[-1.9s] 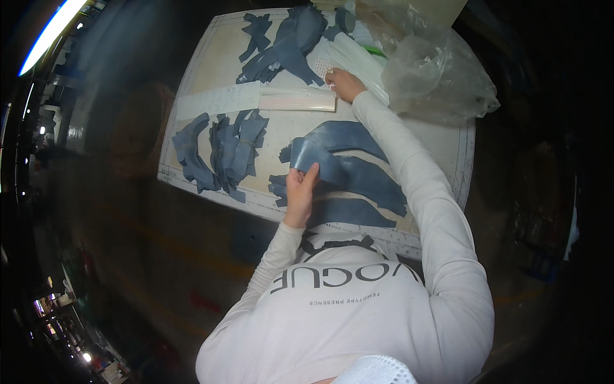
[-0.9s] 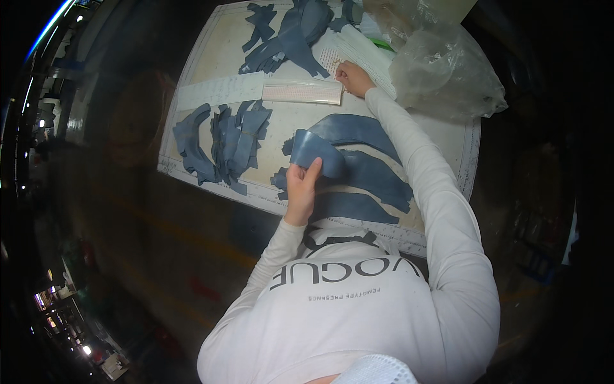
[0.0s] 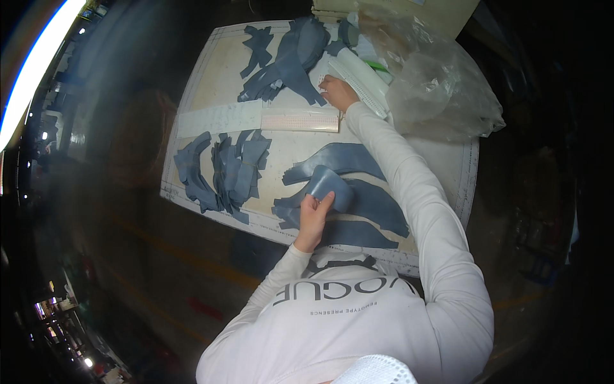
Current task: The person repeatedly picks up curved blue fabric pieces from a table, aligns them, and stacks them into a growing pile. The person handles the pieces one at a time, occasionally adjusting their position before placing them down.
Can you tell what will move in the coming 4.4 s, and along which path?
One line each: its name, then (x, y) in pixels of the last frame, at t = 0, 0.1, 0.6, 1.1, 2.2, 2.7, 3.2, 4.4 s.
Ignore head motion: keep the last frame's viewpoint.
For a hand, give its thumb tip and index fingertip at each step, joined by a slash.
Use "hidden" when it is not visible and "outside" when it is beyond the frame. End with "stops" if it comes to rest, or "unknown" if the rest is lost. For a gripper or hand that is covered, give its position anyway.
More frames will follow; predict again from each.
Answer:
curved blue fabric piece: (329, 185) (328, 185) (325, 183) (317, 182) (305, 189) (345, 240) stops
curved blue fabric piece: (347, 232) (347, 232) (347, 232) (347, 232) (347, 232) (348, 226) (348, 220) (354, 179)
small white and red sticker: hidden hidden hidden (330, 184) (325, 191) (376, 246) stops
left hand: (330, 193)/(329, 189) (329, 192)/(328, 187) (324, 189)/(324, 181) (319, 186)/(316, 184) (255, 185)/(257, 178) (305, 249)/(305, 236) (325, 233)/(326, 228) (319, 179)/(341, 179)
right hand: (322, 94)/(320, 88) (321, 94)/(321, 90) (321, 88)/(322, 87) (338, 188)/(333, 184) (346, 199)/(346, 191) (388, 247)/(391, 240) (364, 224)/(368, 217) (374, 178)/(379, 187)

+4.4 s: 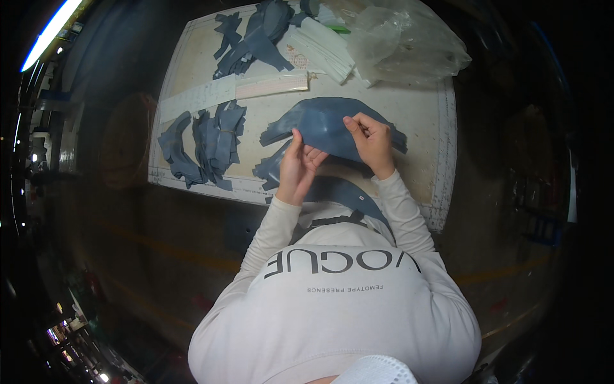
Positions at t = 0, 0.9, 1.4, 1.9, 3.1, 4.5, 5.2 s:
curved blue fabric piece: (326, 127) (324, 110) stops
small white and red sticker: hidden hidden hidden hidden (296, 63) (329, 106) (331, 120)
left hand: (291, 129)/(313, 127) (266, 99)/(264, 93) (290, 67)/(278, 62) (301, 72)/(289, 63) (291, 68)/(283, 56) (303, 90)/(335, 103) (306, 108)/(335, 120)
right hand: (344, 118)/(352, 129) (319, 81)/(312, 78) (317, 69)/(310, 59) (309, 65)/(310, 60) (298, 65)/(298, 62) (336, 104)/(339, 100) (333, 120)/(336, 95)

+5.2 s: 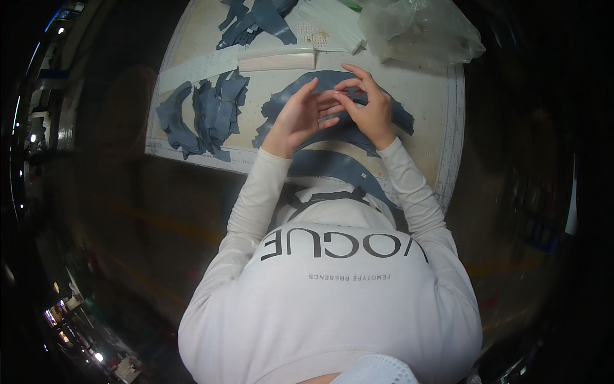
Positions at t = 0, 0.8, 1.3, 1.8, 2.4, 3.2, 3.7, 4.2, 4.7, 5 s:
curved blue fabric piece: (336, 132) (336, 132) (336, 132) (336, 132) (336, 132) (336, 132) (336, 132) (326, 124) (322, 125) (323, 132)
small white and red sticker: (338, 92) hidden hidden hidden hidden hidden hidden hidden (363, 116) (361, 111)
left hand: (312, 78)/(342, 93) (302, 133)/(295, 123) (312, 134)/(302, 118) (290, 134)/(287, 124) (323, 44)/(324, 33) (345, 40)/(340, 37) (332, 20)/(334, 10) (278, 121)/(276, 116) (263, 151)/(259, 146) (317, 136)/(330, 136)
right hand: (340, 92)/(344, 67) (338, 42)/(333, 33) (338, 42)/(334, 29) (337, 43)/(330, 29) (343, 34)/(344, 34) (347, 40)/(349, 40) (359, 58)/(357, 58) (360, 142)/(362, 115) (361, 140)/(363, 117) (364, 141)/(365, 112)

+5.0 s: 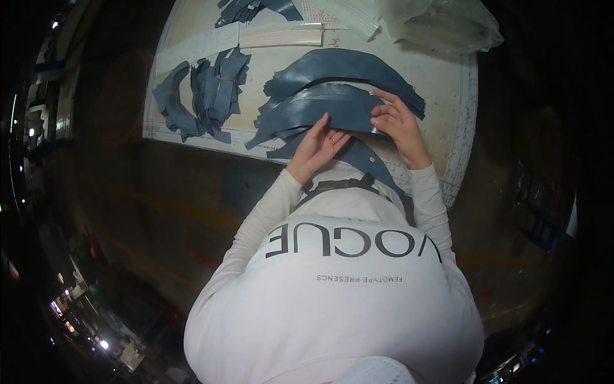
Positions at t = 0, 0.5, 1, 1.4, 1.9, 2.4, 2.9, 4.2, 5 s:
curved blue fabric piece: (341, 65) (341, 65) (341, 65) (341, 65) (341, 65) (341, 65) (341, 64) (338, 100) (334, 88)
curved blue fabric piece: (329, 112) (334, 107) (338, 107) (342, 110) (335, 95) (331, 109) (339, 104) hidden hidden
small white and red sticker: (371, 92) (391, 92) (400, 101) (414, 106) (407, 85) hidden hidden (358, 110) (346, 96)
left hand: (323, 117)/(337, 116) (277, 104)/(292, 85) (274, 106)/(286, 86) (274, 108)/(271, 87) (259, 107)/(250, 90) (289, 131)/(281, 128) (292, 95)/(290, 87) (330, 78)/(329, 103) (308, 67)/(328, 80)
right hand: (373, 124)/(375, 93) (390, 127)/(394, 94) (393, 126)/(401, 103) (407, 124)/(415, 105) (403, 107)/(409, 88) (375, 124)/(377, 101) (381, 89)/(385, 68) (366, 109)/(366, 103) (354, 90)/(358, 85)

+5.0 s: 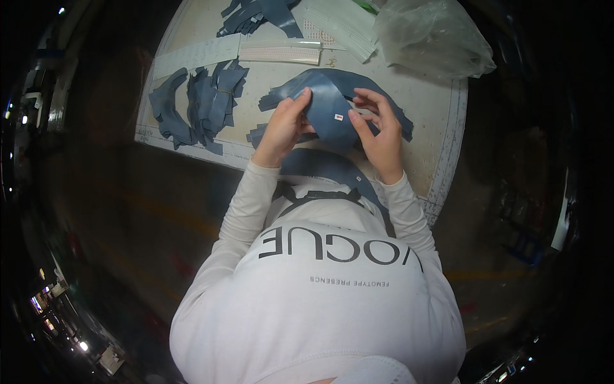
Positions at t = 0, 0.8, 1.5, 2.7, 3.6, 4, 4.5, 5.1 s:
curved blue fabric piece: (323, 165) (323, 165) (325, 166) (333, 136) (241, 6) (182, 19) outside outside
curved blue fabric piece: (329, 110) (318, 96) (334, 126) (334, 126) hidden hidden hidden hidden
curved blue fabric piece: (276, 12) (276, 12) (276, 12) (276, 12) (276, 12) (268, 7) outside (403, 67)
small white and red sticker: (339, 117) (329, 95) (355, 146) hidden hidden hidden hidden hidden
left hand: (305, 87)/(323, 101) (269, 104)/(287, 94) (278, 149)/(269, 141) (302, 147)/(297, 135) (210, 16)/(220, 5) (157, 18)/(167, 6) outside outside
right hand: (348, 113)/(352, 108) (350, 84)/(362, 91) (362, 181)/(372, 176) (356, 153)/(365, 147) (330, 64)/(331, 54) (275, 17)/(278, 7) (369, 14)/outside (417, 95)/(408, 69)

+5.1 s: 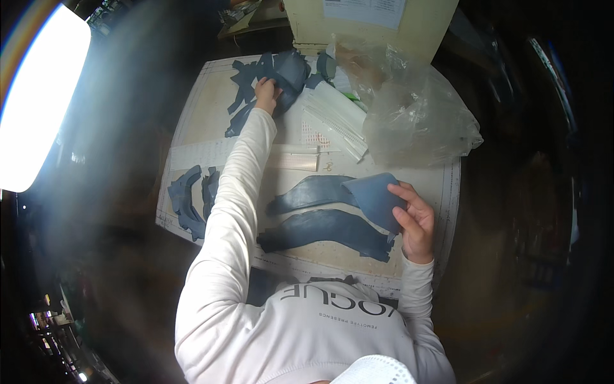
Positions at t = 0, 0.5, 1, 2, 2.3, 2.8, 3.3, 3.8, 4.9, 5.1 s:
curved blue fabric piece: (264, 71) (268, 101) hidden hidden hidden hidden hidden hidden hidden hidden
curved blue fabric piece: (378, 197) (328, 200) (318, 253) (332, 235) (332, 236) (336, 254) (329, 233) (334, 232) (329, 227) (325, 244)
left hand: (273, 82)/(266, 77) (312, 168)/(332, 170) (308, 263)/(323, 245) (298, 247)/(289, 238) (297, 246)/(291, 237) (306, 261)/(302, 250) (290, 243)/(284, 235) (297, 244)/(289, 238) (299, 233)/(291, 225) (290, 246)/(284, 242)
right hand: (395, 212)/(387, 188) (333, 233)/(337, 198) (357, 259)/(344, 238) (372, 240)/(375, 228) (372, 245)/(376, 239) (376, 267)/(380, 262) (370, 237)/(376, 231) (370, 236)/(376, 230) (362, 232)/(370, 220) (362, 244)/(367, 239)

